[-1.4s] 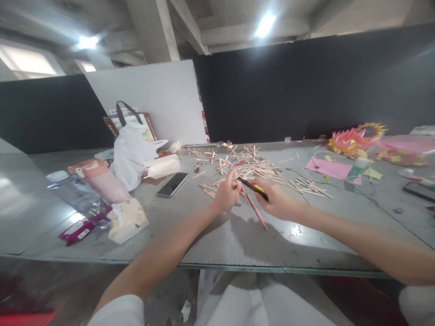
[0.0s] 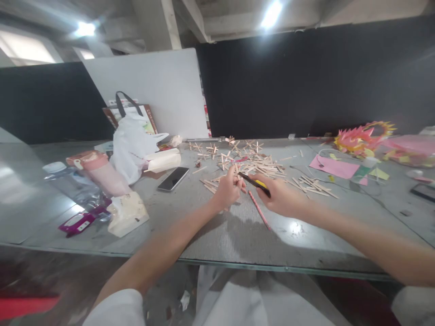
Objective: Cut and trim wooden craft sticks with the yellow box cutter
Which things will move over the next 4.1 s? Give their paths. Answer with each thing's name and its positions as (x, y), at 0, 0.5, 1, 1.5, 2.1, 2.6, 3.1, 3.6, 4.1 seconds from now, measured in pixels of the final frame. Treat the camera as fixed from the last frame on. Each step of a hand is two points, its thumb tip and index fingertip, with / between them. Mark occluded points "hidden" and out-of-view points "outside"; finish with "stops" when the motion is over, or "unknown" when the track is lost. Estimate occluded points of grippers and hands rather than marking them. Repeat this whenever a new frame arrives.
yellow and black box cutter: (256, 184) (256, 185) (257, 185) (254, 185) (257, 190) (259, 191) stops
right hand: (240, 190)/(228, 180) (240, 193)/(230, 182) (240, 193)/(230, 182) (238, 196)/(228, 181) (241, 199)/(232, 186) (242, 200)/(233, 186) (243, 202)/(235, 188) (246, 196)/(235, 186) (246, 198)/(235, 188)

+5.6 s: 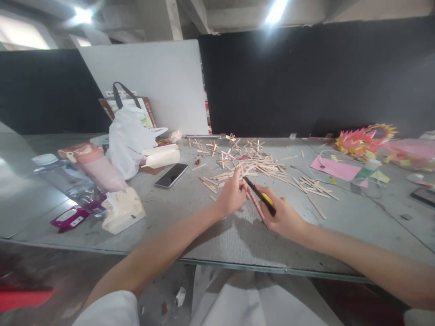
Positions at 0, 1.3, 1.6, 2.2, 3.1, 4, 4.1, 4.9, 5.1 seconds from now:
yellow and black box cutter: (261, 195) (261, 196) (260, 188) (261, 188) (260, 185) (258, 190) stops
right hand: (242, 205)/(235, 190) (243, 205)/(236, 188) (244, 195)/(234, 182) (244, 195)/(234, 182) (246, 193)/(232, 183) (241, 201)/(231, 188) stops

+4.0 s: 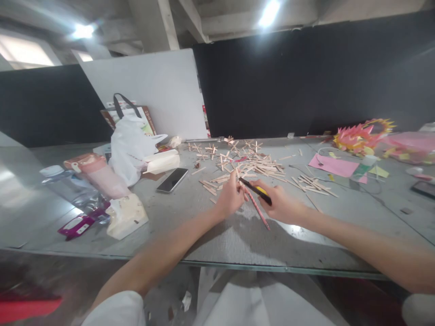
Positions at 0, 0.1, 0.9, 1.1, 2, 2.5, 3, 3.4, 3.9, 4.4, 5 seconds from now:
left hand: (226, 188)/(224, 171) (226, 187)/(222, 170) (228, 184)/(222, 169) (228, 184)/(222, 168) (229, 184)/(223, 170) (231, 183)/(221, 163) (232, 192)/(219, 161) (233, 191)/(215, 162) (225, 182)/(222, 161) (224, 177)/(223, 180) (220, 177)/(215, 185)
right hand: (240, 202)/(229, 189) (240, 200)/(228, 189) (240, 201)/(230, 188) (240, 200)/(230, 187) (240, 202)/(230, 188) (243, 200)/(233, 186) (243, 206)/(236, 187) (244, 204)/(238, 185) (242, 197)/(236, 180) (238, 192)/(237, 178) (238, 189)/(237, 183)

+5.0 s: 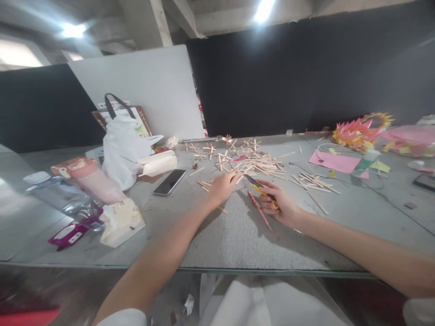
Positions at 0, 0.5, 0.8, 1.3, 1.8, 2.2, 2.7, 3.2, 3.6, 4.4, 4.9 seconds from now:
yellow and black box cutter: (262, 190) (261, 189) (261, 185) (263, 183) (268, 186) (279, 167) (273, 173) (278, 166) (275, 177) (293, 195) (289, 200)
wooden craft stick: (239, 178) (239, 178) (238, 179) (238, 177) (217, 167) hidden hidden hidden hidden hidden hidden
wooden craft stick: hidden hidden hidden hidden hidden (256, 175) (256, 183) (262, 186) (265, 188) (267, 201) (267, 201)
pink pencil: (260, 211) (260, 211) (260, 211) (260, 211) (260, 211) (260, 211) (260, 211) (261, 212) (243, 202) (233, 189) (233, 189)
left hand: (219, 176)/(214, 185) (219, 180)/(212, 186) (218, 180)/(209, 185) (220, 179)/(211, 185) (204, 168)/(198, 175) (229, 177)/(216, 190) (233, 184)/(221, 197) (242, 197)/(237, 192) (230, 197)/(225, 194) (262, 219)/(258, 203) (260, 221)/(258, 203)
right hand: (239, 188)/(238, 182) (240, 186)/(242, 186) (244, 182)/(240, 181) (244, 180)/(243, 179) (247, 181)/(248, 181) (252, 168)/(258, 174) (245, 180)/(257, 189) (252, 173)/(264, 180) (252, 187)/(265, 192) (275, 196)/(264, 191) (273, 202)/(261, 196)

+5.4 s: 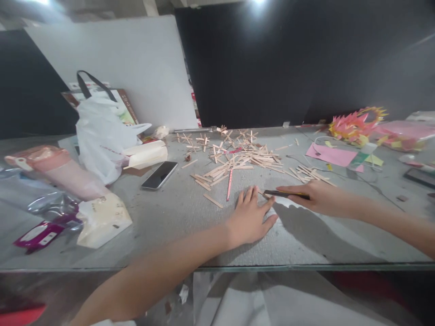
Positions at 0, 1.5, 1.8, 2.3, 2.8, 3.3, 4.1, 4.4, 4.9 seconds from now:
yellow and black box cutter: (287, 194) (272, 186) (271, 176) (261, 175) (263, 183) (263, 185) (262, 184) (261, 184) (258, 184)
wooden craft stick: (264, 195) (263, 195) (258, 188) (238, 166) (239, 169) (240, 170) (240, 169) stops
left hand: (257, 217)/(254, 198) (258, 217)/(255, 199) (240, 195)/(245, 179) (222, 176)/(215, 159) (225, 175)/(222, 162) (224, 179)/(225, 164) (224, 179)/(225, 165) (226, 177)/(224, 167) (228, 178)/(226, 166)
right hand: (272, 198)/(259, 191) (258, 183)/(266, 193) (251, 177)/(245, 178) (245, 182)/(237, 169) (246, 188)/(235, 177) (246, 192)/(237, 182) (244, 192)/(236, 182) (243, 192)/(235, 181) (240, 193)/(237, 191)

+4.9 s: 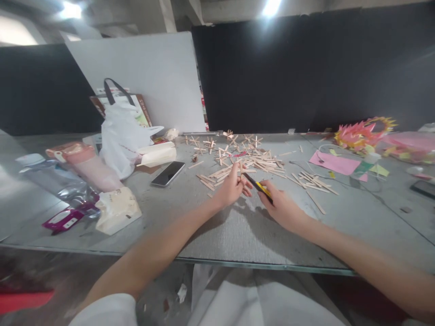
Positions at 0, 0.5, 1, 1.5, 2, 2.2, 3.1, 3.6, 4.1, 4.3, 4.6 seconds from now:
yellow and black box cutter: (258, 187) (256, 188) (256, 187) (256, 189) (252, 186) (251, 186) (247, 183) (250, 181) (250, 183) (251, 184) (248, 187)
left hand: (230, 180)/(228, 168) (230, 183)/(227, 164) (228, 182)/(228, 165) (228, 184)/(228, 168) (225, 185)/(225, 168) (221, 185)/(224, 167) (220, 186)/(222, 170) (222, 188)/(222, 172) stops
right hand: (241, 194)/(238, 193) (240, 196)/(241, 201) (240, 195)/(242, 200) (239, 196)/(240, 200) (234, 193)/(237, 199) (233, 191)/(235, 198) (230, 188)/(234, 196) (230, 189)/(236, 194) (232, 190)/(234, 197) (233, 190)/(236, 196) (230, 192)/(233, 200)

